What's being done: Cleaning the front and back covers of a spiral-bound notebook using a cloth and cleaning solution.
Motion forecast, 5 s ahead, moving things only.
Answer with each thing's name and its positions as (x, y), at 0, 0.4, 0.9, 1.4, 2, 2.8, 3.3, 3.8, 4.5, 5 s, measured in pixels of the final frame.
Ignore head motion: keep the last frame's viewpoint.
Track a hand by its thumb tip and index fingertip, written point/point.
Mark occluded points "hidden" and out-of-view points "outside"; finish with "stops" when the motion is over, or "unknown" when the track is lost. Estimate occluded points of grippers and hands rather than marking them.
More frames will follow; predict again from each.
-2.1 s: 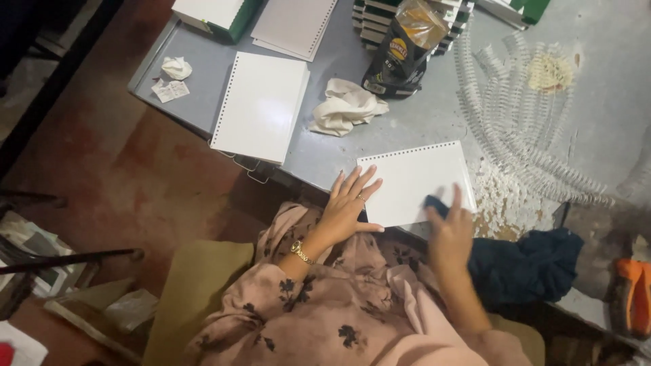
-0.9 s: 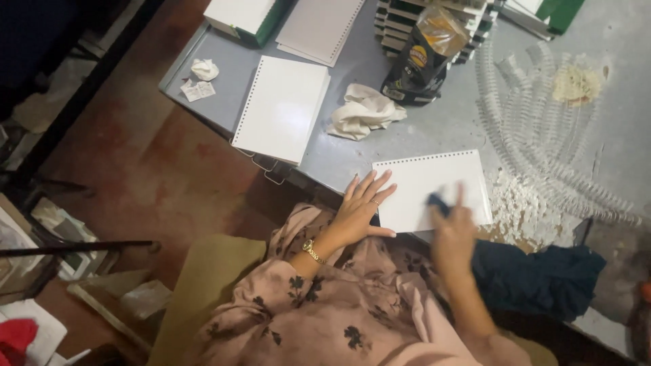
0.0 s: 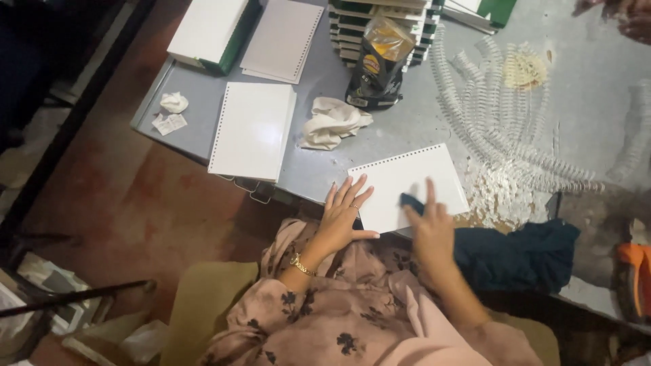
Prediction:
dark teal cloth: (512, 256) (518, 255) (518, 260) (537, 249) (531, 256) (528, 254) (528, 255) (526, 256) (493, 259) (526, 256)
right hand: (413, 213)/(404, 207) (433, 210)/(424, 204) (434, 218)/(426, 209) (484, 222)/(481, 205) (470, 223)/(461, 212) (466, 200)/(455, 192) (473, 205)/(459, 195) (465, 202)/(455, 191) (517, 247)/(493, 222) (458, 234)/(451, 221)

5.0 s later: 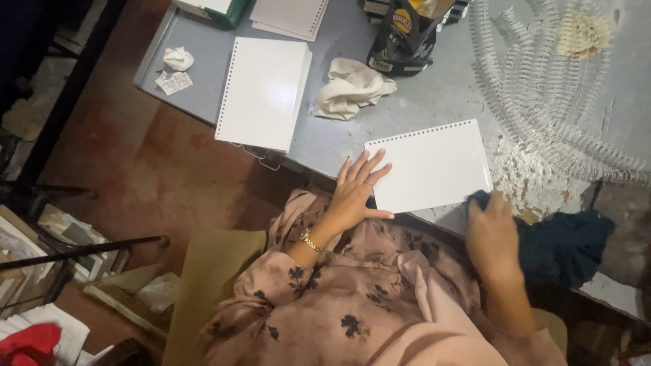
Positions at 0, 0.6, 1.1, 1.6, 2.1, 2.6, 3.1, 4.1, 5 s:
dark teal cloth: (554, 247) (536, 249) (534, 251) (545, 256) (576, 242) (542, 249) (524, 240) (522, 234) (514, 228)
white hole-punched notebook cover: (428, 166) (431, 164) (430, 168) (431, 169) (434, 169) (459, 172) stops
left hand: (393, 219)/(391, 167) (395, 218)/(392, 166) (395, 219)/(392, 166) (394, 219)/(393, 166) (399, 220)/(396, 165) (407, 215)/(396, 156) (408, 215)/(392, 152) stops
right hand: (480, 218)/(474, 203) (437, 215)/(428, 202) (434, 208)/(423, 195) (456, 206)/(453, 194) (535, 208)/(545, 182) (442, 190)/(432, 178) (416, 187)/(410, 177) (429, 161)/(420, 153) (422, 157)/(415, 148)

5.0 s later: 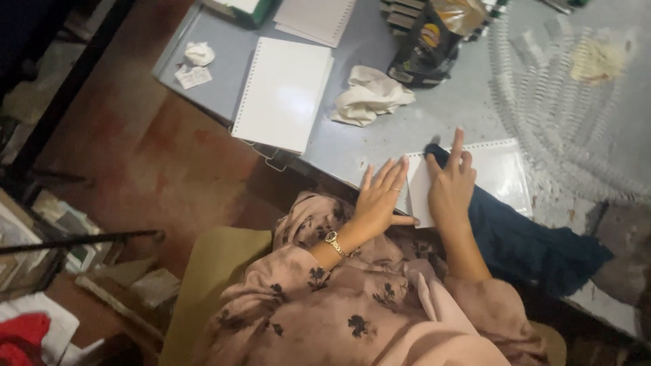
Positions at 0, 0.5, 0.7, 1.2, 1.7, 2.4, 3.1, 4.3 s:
left hand: (416, 226)/(407, 161) (418, 226)/(408, 161) (419, 224)/(406, 160) (419, 226)/(408, 160) (414, 224)/(409, 159) (412, 225)/(407, 159) (410, 225)/(405, 158) (391, 212)/(399, 156)
right hand: (436, 169)/(429, 159) (437, 172)/(430, 163) (440, 176)/(432, 167) (441, 170)/(432, 161) (437, 167)/(428, 161) (424, 181)/(421, 173) (411, 193)/(409, 181) (411, 181)/(409, 176)

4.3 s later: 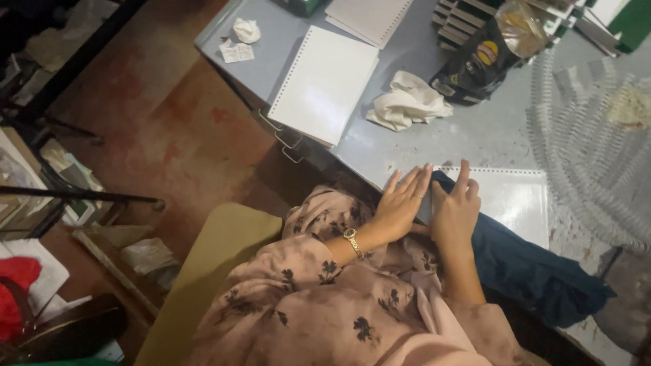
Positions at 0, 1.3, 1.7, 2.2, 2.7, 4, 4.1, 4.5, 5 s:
dark teal cloth: (529, 270) (539, 276) (539, 270) (547, 279) (540, 276) (541, 279) (540, 278) (552, 284) (559, 286)
left hand: (408, 219)/(429, 164) (434, 235)/(429, 168) (434, 236)/(431, 168) (435, 237)/(430, 170) (437, 236)/(432, 170) (428, 237)/(435, 169) (427, 238)/(435, 169) (434, 244)/(437, 169) (434, 244)/(437, 168)
right hand: (434, 191)/(433, 186) (473, 209)/(468, 200) (469, 201)/(465, 189) (497, 204)/(488, 187) (465, 222)/(464, 219) (446, 241)/(435, 229) (448, 248)/(436, 234) (475, 264)/(464, 248) (485, 259)/(476, 246)

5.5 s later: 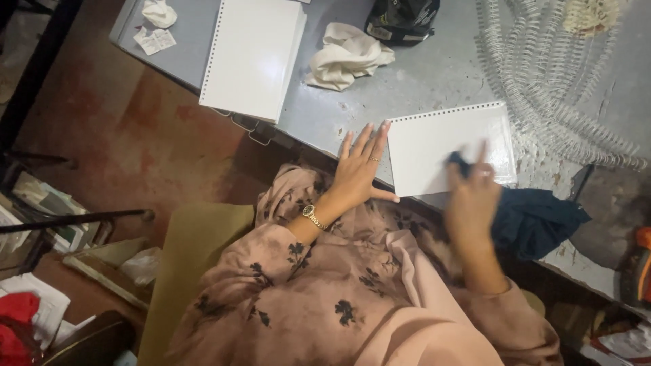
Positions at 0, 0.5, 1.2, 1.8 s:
dark teal cloth: (531, 220) (540, 223) (512, 217) (553, 216)
white hole-punched notebook cover: (452, 148) (451, 150) (452, 153) (435, 155)
left hand: (399, 202)/(386, 125) (397, 203)/(386, 127) (398, 204)/(383, 127) (376, 142)/(363, 92)
right hand: (454, 178)/(447, 169) (488, 186)/(484, 164) (536, 214)/(549, 192) (566, 206)/(595, 178)

